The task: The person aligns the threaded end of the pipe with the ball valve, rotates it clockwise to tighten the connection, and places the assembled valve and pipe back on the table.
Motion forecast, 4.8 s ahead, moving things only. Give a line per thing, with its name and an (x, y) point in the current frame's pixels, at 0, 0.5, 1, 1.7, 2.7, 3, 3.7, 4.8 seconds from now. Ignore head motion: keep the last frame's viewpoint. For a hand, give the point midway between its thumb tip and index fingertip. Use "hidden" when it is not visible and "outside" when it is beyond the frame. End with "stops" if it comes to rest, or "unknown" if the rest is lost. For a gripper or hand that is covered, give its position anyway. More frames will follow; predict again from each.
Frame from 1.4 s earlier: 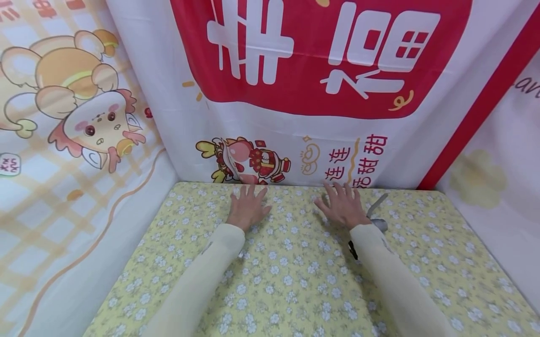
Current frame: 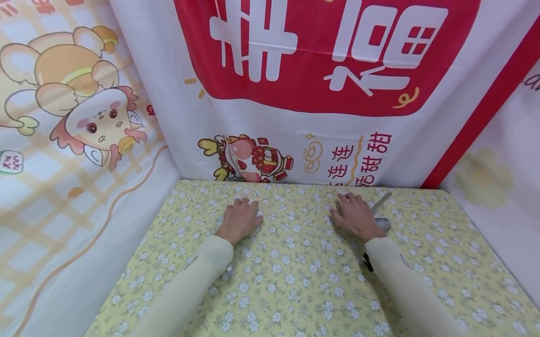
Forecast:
left hand: (255, 212) (252, 213) (243, 218) (233, 224) (225, 223) (221, 231) (221, 228) (217, 218)
right hand: (330, 202) (334, 207) (342, 210) (356, 215) (362, 226) (364, 226) (367, 226) (364, 222)

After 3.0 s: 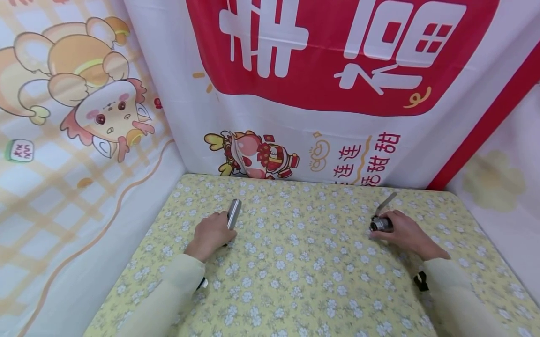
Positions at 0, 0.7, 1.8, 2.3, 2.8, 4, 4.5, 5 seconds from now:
threaded steel pipe: (231, 220) (229, 220) (231, 215) (232, 213) (235, 210) (242, 206) stops
steel ball valve with lever handle: (384, 224) (385, 225) (381, 223) (379, 223) (377, 221) (370, 218) stops
left hand: (225, 227) (226, 223) (221, 214) (222, 211) (223, 208) (229, 201) stops
right hand: (369, 227) (372, 227) (370, 223) (369, 221) (368, 218) (361, 214) stops

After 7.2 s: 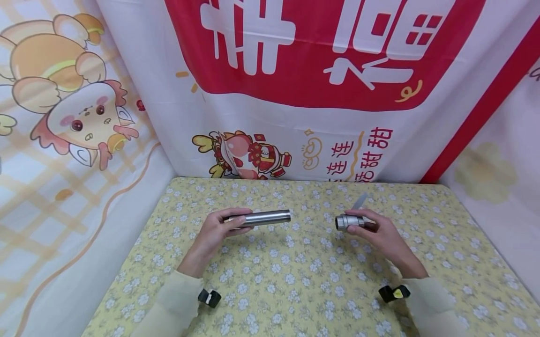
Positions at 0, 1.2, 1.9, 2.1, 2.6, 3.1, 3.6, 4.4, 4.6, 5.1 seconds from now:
threaded steel pipe: (258, 219) (265, 222) (269, 224) (270, 225) (273, 225) (275, 228) (278, 230) stops
steel ball valve with lever handle: (351, 222) (344, 224) (342, 226) (341, 226) (339, 227) (336, 228) (332, 230) stops
left hand: (245, 214) (252, 217) (255, 219) (256, 219) (258, 220) (260, 222) (262, 224) (265, 226) stops
right hand: (342, 218) (335, 222) (333, 223) (332, 224) (331, 224) (328, 225) (325, 226) stops

